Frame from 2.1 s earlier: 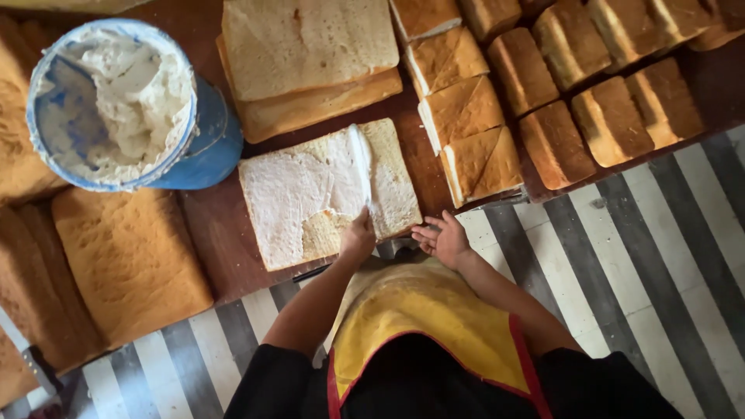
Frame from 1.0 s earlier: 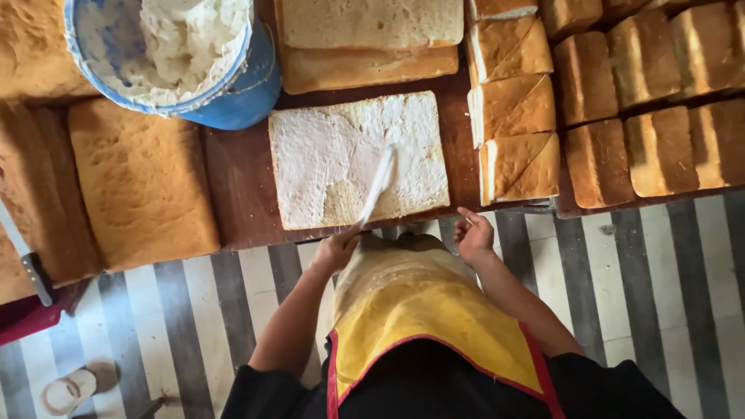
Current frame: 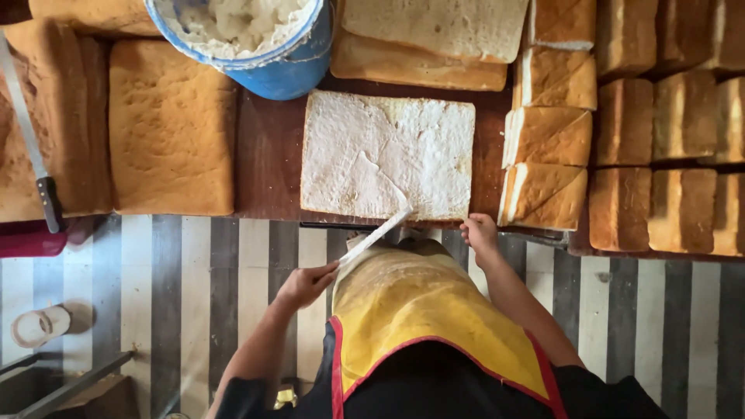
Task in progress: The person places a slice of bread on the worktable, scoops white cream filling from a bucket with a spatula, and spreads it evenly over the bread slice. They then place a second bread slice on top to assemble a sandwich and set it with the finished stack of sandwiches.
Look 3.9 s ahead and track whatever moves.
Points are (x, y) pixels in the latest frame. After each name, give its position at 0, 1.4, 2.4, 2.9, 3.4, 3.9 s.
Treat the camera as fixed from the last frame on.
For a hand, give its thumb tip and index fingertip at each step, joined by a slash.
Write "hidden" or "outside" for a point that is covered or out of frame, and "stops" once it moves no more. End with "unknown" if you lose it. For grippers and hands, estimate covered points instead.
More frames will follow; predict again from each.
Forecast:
long metal spatula with black handle: (367, 243) (263, 88) (287, 17) (338, 184) (316, 183) (329, 180)
left hand: (334, 273)/(336, 260) (287, 168)/(267, 141) (300, 89)/(310, 94) (334, 231)/(321, 216) (306, 230)/(303, 203) (307, 225)/(306, 199)
right hand: (467, 219)/(465, 219) (449, 224)/(464, 212) (447, 226)/(469, 210) (445, 226)/(468, 211) stops

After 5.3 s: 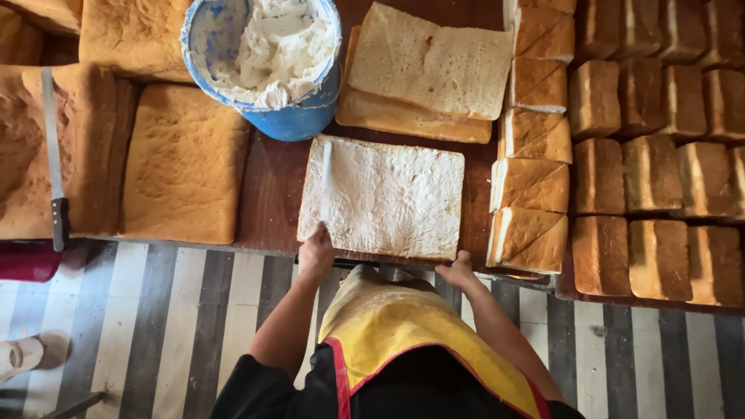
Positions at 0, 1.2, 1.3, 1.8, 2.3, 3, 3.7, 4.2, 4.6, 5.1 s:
long metal spatula with black handle: (325, 196) (334, 190) (318, 189) (407, 220) (404, 228) (405, 251) (317, 271) (296, 271) (186, 164) (261, 97)
left hand: (335, 232)/(332, 222) (319, 229)/(323, 213) (309, 225)/(309, 212) (376, 259)/(383, 245) (377, 252)/(382, 242) (366, 268)/(376, 262) (291, 301)/(292, 298) (269, 304)/(271, 298) (180, 248)/(164, 221) (229, 70)/(212, 36)
right hand: (436, 266)/(461, 250) (436, 267)/(461, 250) (436, 267)/(461, 250) (440, 264)/(461, 249) (464, 266)/(460, 257) (477, 265)/(465, 255) (463, 256)/(462, 254) (457, 256)/(460, 253) (466, 263)/(466, 259) (485, 251)/(498, 248)

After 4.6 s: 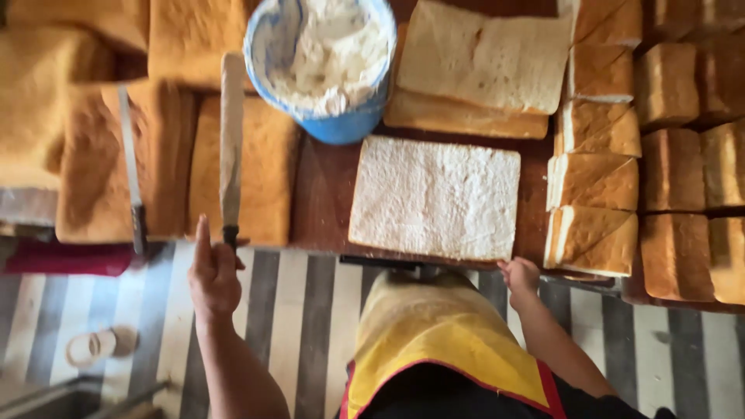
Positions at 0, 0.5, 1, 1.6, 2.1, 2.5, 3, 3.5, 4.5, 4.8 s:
long metal spatula with black handle: (231, 163) (302, 98) (385, 67) (375, 73) stops
large bread slice with one pale side and one golden crust side: (484, 58) (484, 58) (484, 58) outside outside (513, 6) outside (500, 34) (423, 182) (422, 180)
left hand: (224, 245)/(210, 219) (265, 80)/(249, 48) (372, 17)/(372, 7) (457, 84)/(448, 62) (426, 95)/(410, 94) (426, 91)/(405, 82) (457, 59)/(451, 49) (423, 182)/(421, 166) (377, 228)/(363, 219) (364, 220)/(357, 216)
right hand: (505, 264)/(505, 259) (526, 253)/(541, 249) (544, 186)/(551, 180) (548, 112)/(559, 101) (561, 122)/(571, 117) (545, 127)/(566, 116) (574, 71)/(572, 69) (650, 194)/(646, 181) (527, 243)/(526, 240) (526, 250)/(526, 247)

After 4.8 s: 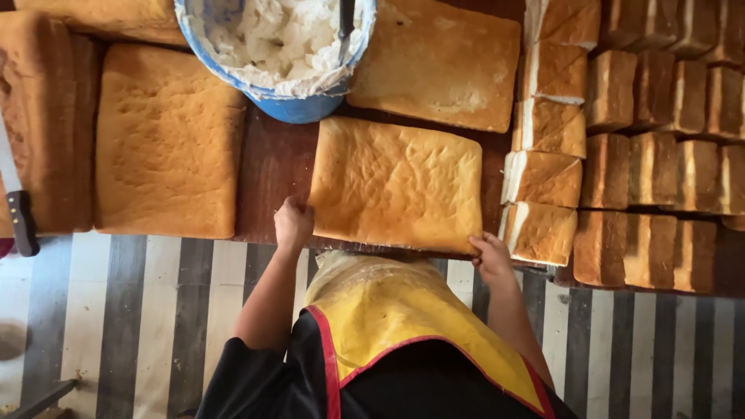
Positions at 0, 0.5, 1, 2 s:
large bread slice with one pale side and one golden crust side: (397, 184) (400, 173) (402, 167) (406, 181)
left hand: (311, 205)/(302, 198) (320, 211)/(306, 198) (318, 206)/(307, 198) (319, 191)/(305, 173)
right hand: (473, 235)/(472, 232) (471, 236)/(471, 232) (470, 237)/(468, 238) (451, 217)/(467, 202)

